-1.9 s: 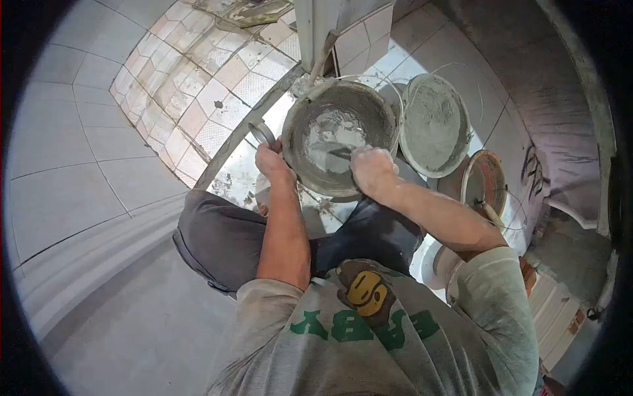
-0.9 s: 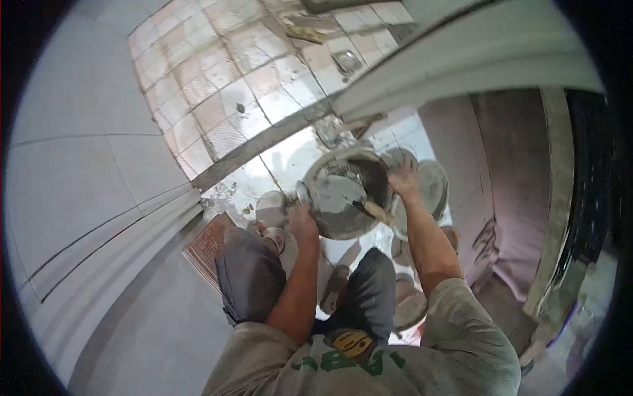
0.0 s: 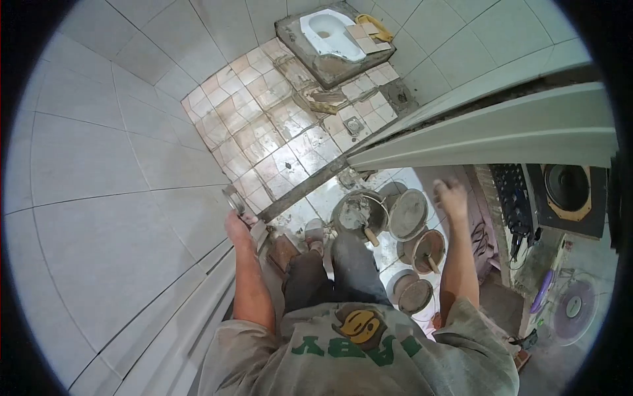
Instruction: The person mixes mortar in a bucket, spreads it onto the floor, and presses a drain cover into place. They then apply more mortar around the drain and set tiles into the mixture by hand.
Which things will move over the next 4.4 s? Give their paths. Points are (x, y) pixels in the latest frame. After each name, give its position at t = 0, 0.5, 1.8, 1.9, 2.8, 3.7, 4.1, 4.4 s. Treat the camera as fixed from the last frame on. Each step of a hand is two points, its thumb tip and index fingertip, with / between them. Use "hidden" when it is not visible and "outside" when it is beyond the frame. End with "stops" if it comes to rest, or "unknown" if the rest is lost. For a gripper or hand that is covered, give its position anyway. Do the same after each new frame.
mortar bucket with wire handle: (360, 215) (360, 215) (360, 215) (360, 215) (360, 215) (360, 215) (361, 219) (351, 203)
round metal drain fitting: (234, 200) (199, 197) (345, 41) (354, 33) (430, 62) (405, 81) (396, 91) (407, 82)
left hand: (232, 210)/(240, 210) (199, 206)/(209, 205) (336, 45)/(337, 51) (345, 38)/(345, 43) (427, 60)/(423, 58) (406, 83)/(407, 81) (400, 94)/(401, 91) (411, 80)/(411, 78)
right hand: (437, 183)/(437, 186) (460, 158)/(460, 161) (459, 177)/(465, 174) (463, 176)/(469, 174) (456, 186)/(455, 196) (353, 192)/(350, 196) (375, 211)/(372, 212) (356, 239)/(353, 243)

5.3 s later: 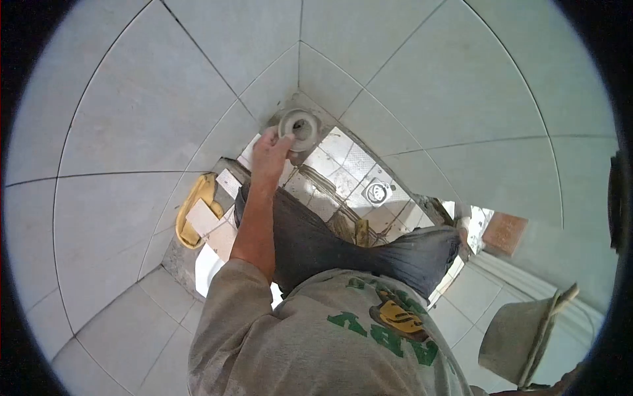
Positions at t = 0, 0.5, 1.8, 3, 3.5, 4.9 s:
mortar bucket with wire handle: (518, 342) (503, 287) (257, 215) (228, 249) (241, 232) (210, 254)
trowel with wooden handle: (562, 301) (543, 211) (250, 180) (231, 210) (243, 180) (215, 208)
round metal drain fitting: (299, 129) (228, 169) (226, 254) (189, 256) stops
beige tile with square cutout: (216, 222) (216, 222) (216, 222) (216, 222) (219, 234) (174, 311)
left hand: (291, 134)/(290, 131) (210, 168)/(219, 170) (217, 257)/(223, 257) (207, 269)/(211, 274) (215, 258)/(216, 253) (186, 328)/(183, 334)

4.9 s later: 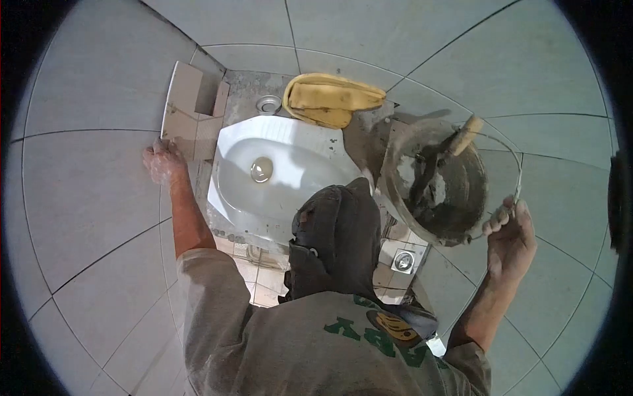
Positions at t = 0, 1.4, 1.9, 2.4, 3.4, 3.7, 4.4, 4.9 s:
mortar bucket with wire handle: (435, 182) (365, 131) (367, 130) (367, 127) (370, 130) (369, 130) (371, 134) (349, 130)
trowel with wooden handle: (444, 154) (386, 110) (398, 115) (363, 135) (371, 148) (386, 156) (472, 206) (447, 200)
beige tile with square cutout: (192, 117) (209, 99) stops
left hand: (174, 145)/(161, 145) (290, 115)/(267, 110) (317, 92)/(314, 93) (319, 92)/(322, 94) (318, 93)/(319, 99) (316, 93)/(319, 100) (323, 94)/(327, 99) (313, 97)/(321, 100)
right hand: (524, 206)/(511, 202) (396, 118)/(396, 108) (405, 128)/(407, 130) (366, 151)/(369, 151) (378, 162)/(378, 161) (398, 171)/(398, 169) (471, 216)/(467, 218) (446, 205)/(448, 204)

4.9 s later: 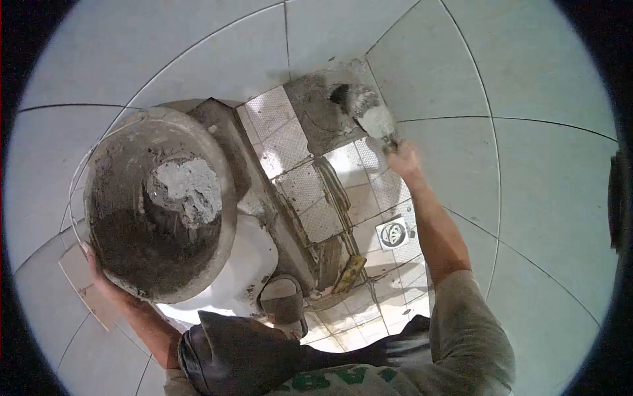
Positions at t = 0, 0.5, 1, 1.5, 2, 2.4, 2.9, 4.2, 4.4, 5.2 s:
trowel with wooden handle: (386, 138) (334, 115) (346, 121) (320, 121) (327, 122) (326, 122) (339, 112) (366, 124) (363, 118) (348, 121)
left hand: (89, 245)/(105, 225) (89, 251)/(102, 233) (87, 251)/(104, 234) (88, 251)/(102, 240) (88, 255)/(99, 242) (90, 250)/(103, 234) stops
right hand: (388, 147)/(393, 140) (321, 139)/(336, 127) (327, 142)/(339, 133) (319, 129)/(322, 125) (321, 134)/(329, 132) (327, 129)/(334, 128) (338, 121)/(345, 122) (372, 122)/(368, 133) (367, 112)/(362, 125) (349, 114)/(348, 128)

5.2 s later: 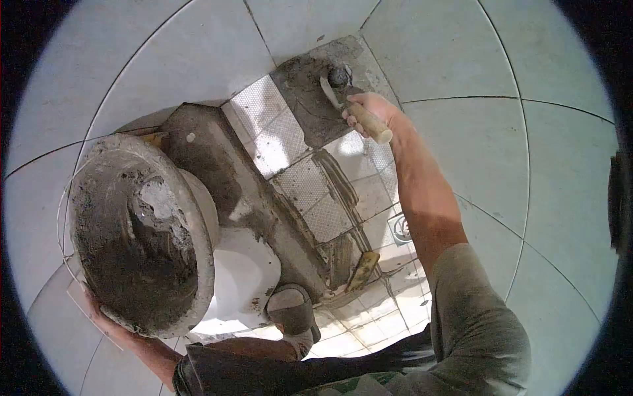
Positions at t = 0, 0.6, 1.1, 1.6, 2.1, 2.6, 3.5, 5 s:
mortar bucket with wire handle: (143, 236) (144, 235) (145, 235) (145, 234) (147, 234) (143, 233) (147, 241) (114, 266)
trowel with wooden handle: (346, 107) (359, 96) (354, 91) (375, 93) (393, 83) (401, 106) (385, 127) (150, 275)
left hand: (87, 290)/(96, 271) (87, 292)/(95, 273) (85, 289)/(95, 272) (88, 292)/(95, 274) (88, 293)/(94, 276) (83, 296)/(88, 279) (65, 204)/(65, 189) (83, 294)/(80, 273)
right hand: (347, 100)/(347, 116) (359, 89)/(364, 105) (355, 91)/(359, 98) (376, 100)/(380, 96) (396, 100)/(403, 93) (397, 134)/(408, 123) (386, 143)/(397, 133) (165, 290)/(174, 281)

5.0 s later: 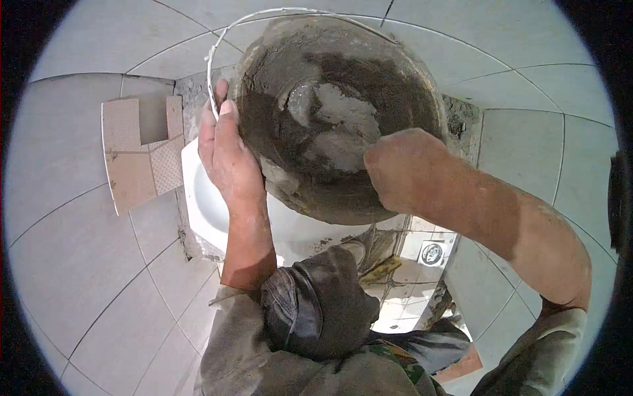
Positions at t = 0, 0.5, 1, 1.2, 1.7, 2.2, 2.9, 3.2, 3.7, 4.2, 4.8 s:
mortar bucket with wire handle: (336, 119) (343, 119) (335, 124) (317, 120) (313, 117) (314, 117) (319, 118) (315, 117) (329, 121) (354, 117) (535, 219)
trowel with wooden handle: (362, 156) (411, 159) (497, 190) (475, 184) (471, 181) (457, 181) (467, 182) (467, 183) (514, 177) (422, 123) (557, 212)
left hand: (225, 104)/(227, 84) (222, 106)/(228, 88) (221, 109)/(222, 87) (213, 112)/(216, 91) (227, 116)/(226, 93) (236, 110)/(238, 94) (238, 109)/(236, 92) (225, 113)/(227, 93) (209, 113)/(217, 98) (232, 104)/(223, 83) (484, 270)/(491, 227)
right hand: (390, 177)/(393, 177) (448, 176)/(454, 186) (494, 199)/(491, 199) (471, 187)/(473, 186) (465, 191)/(469, 188) (459, 181)/(455, 183) (468, 184)/(465, 183) (468, 180)/(466, 184) (514, 196)/(508, 194) (434, 122)/(434, 119) (583, 248)/(521, 251)

